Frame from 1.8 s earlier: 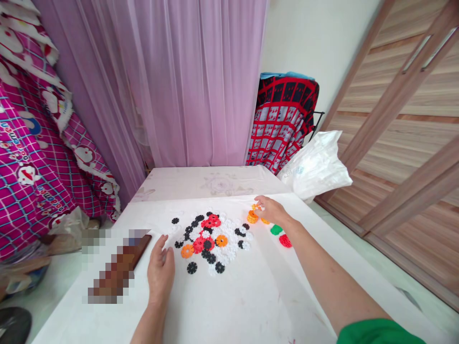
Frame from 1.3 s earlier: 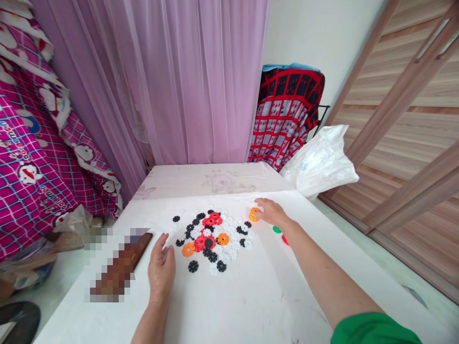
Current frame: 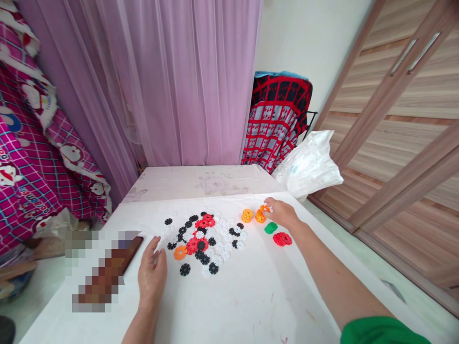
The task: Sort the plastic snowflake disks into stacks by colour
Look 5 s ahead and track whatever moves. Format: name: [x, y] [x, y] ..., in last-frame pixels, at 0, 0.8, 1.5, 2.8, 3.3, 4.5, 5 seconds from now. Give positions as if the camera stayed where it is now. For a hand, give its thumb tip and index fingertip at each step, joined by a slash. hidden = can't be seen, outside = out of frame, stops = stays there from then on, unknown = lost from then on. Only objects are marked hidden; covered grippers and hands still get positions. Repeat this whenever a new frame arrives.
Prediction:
orange snowflake disk: [180, 252] [180, 252] [190, 240] [261, 214] stops
left hand: [162, 249]/[158, 238] [157, 252]/[155, 239] [158, 251]/[155, 239] [161, 249]/[158, 238] [194, 269]/[176, 247] [179, 233]/[166, 224] [195, 223]/[194, 214]
right hand: [266, 213]/[264, 203] [225, 227]/[220, 229] [192, 246]/[189, 235] [246, 253]/[238, 252] [240, 258]/[240, 245] [220, 235]/[225, 223] [207, 222]/[204, 216]

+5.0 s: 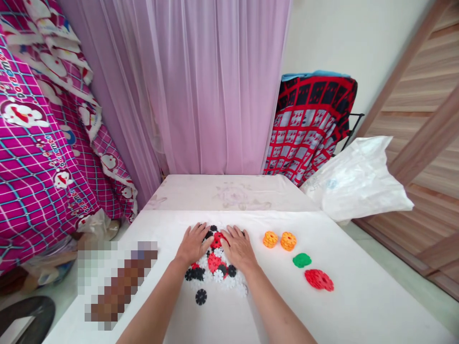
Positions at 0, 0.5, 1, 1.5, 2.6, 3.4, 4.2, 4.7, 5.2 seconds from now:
white snowflake disk: hidden hidden hidden [244, 280] [266, 264] [260, 267] hidden hidden hidden
white snowflake disk: hidden hidden hidden hidden [241, 292] [241, 292] [266, 264] stops
left hand: [211, 239]/[210, 228] [213, 297]/[215, 267] [204, 293]/[207, 274] [203, 291]/[209, 272] [204, 295]/[209, 275] [193, 283]/[199, 269] stops
right hand: [223, 240]/[221, 232] [255, 271]/[248, 262] [251, 273]/[250, 269] [248, 274]/[241, 269] [268, 266]/[269, 261] [261, 272]/[257, 268] [266, 267]/[267, 263] [264, 264]/[265, 258] [231, 286]/[227, 274]

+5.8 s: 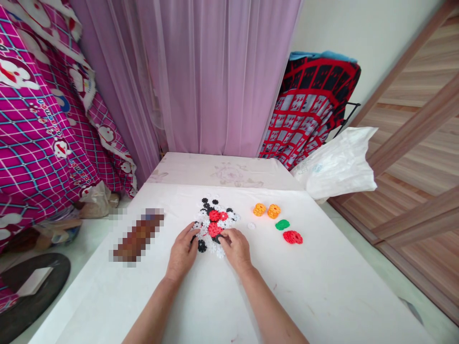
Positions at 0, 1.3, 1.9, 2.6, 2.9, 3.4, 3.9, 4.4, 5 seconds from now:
black snowflake disk: [220, 236] [230, 233] [244, 235] stops
right hand: [222, 238]/[220, 237] [229, 235]/[231, 234] [247, 238]/[249, 236] [244, 237]/[244, 234] [245, 234]/[245, 230] [229, 218]/[225, 221] [237, 218]/[234, 215] [238, 218]/[235, 215] [236, 215]/[233, 217]

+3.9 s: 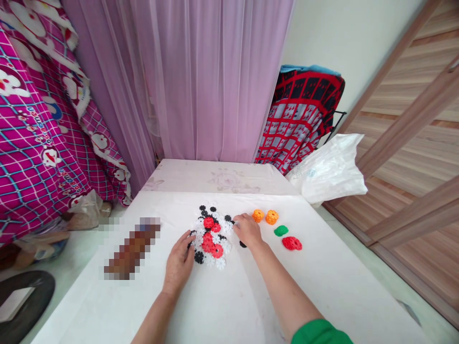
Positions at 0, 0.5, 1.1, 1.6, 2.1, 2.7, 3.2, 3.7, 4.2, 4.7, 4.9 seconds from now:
black snowflake disk: hidden [231, 224] [231, 224] [228, 221] [226, 218] [246, 239] [243, 241] [243, 243] [243, 243] hidden hidden
black snowflake disk: hidden hidden hidden hidden hidden [233, 228] [233, 228] [233, 228] [232, 225] [245, 239] [244, 241]
right hand: [236, 226]/[233, 222] [237, 226]/[234, 222] [234, 223]/[232, 224] [226, 219]/[226, 216] [228, 221]/[224, 218] [249, 245]/[243, 235] [245, 242]/[240, 236] [243, 224]/[239, 222] [233, 227]/[233, 223] [248, 243]/[242, 237] [246, 244]/[240, 238]

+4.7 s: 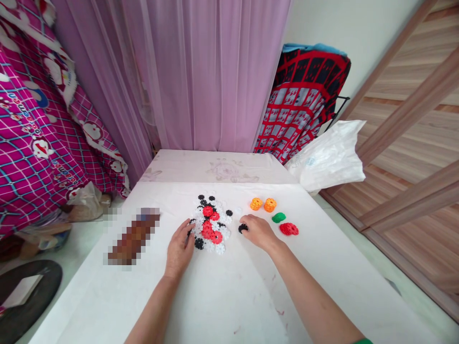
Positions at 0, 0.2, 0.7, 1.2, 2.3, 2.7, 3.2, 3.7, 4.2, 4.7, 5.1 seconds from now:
black snowflake disk: [229, 213] [229, 213] [229, 213] [229, 212] [242, 228] hidden hidden hidden [241, 231] hidden hidden
black snowflake disk: hidden hidden hidden hidden hidden hidden hidden hidden [227, 214] [243, 228] [242, 228]
left hand: [192, 233]/[195, 226] [191, 233]/[195, 226] [192, 234]/[195, 226] [191, 233]/[195, 226] [191, 233]/[195, 226] [192, 234]/[196, 226] [202, 239]/[205, 227] [201, 238]/[204, 231] stops
right hand: [246, 229]/[240, 225] [244, 231]/[239, 225] [241, 227]/[237, 224] [233, 216]/[229, 213] [244, 233]/[240, 229] [211, 222]/[203, 221] [220, 217]/[215, 217] [220, 226]/[219, 225] [229, 219]/[226, 215] [246, 232]/[242, 229] [244, 229]/[240, 224]

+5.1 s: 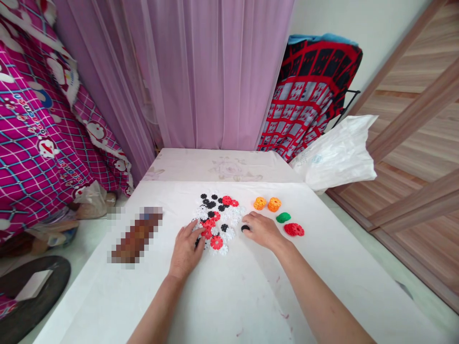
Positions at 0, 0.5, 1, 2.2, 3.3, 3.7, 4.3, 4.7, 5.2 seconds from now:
white snowflake disk: hidden hidden hidden [252, 219] [250, 229] [250, 232] [249, 238] [248, 242] [247, 247]
black snowflake disk: [224, 227] [223, 226] [251, 223] [265, 222] [262, 218] stops
white snowflake disk: hidden hidden hidden hidden hidden hidden [234, 227] [241, 229] [249, 243]
left hand: [202, 237]/[206, 229] [199, 235]/[204, 228] [194, 232]/[199, 225] [193, 231]/[197, 224] [193, 232]/[197, 224] [193, 231]/[197, 224] [193, 244]/[194, 231] [189, 244]/[190, 231] [189, 242]/[189, 230]
right hand: [247, 229]/[243, 224] [225, 229]/[223, 226] [252, 226]/[249, 223] [263, 225]/[261, 222] [254, 232]/[250, 230] [253, 237]/[245, 229] [235, 232]/[232, 226] [242, 231]/[241, 233] [249, 249]/[246, 235]

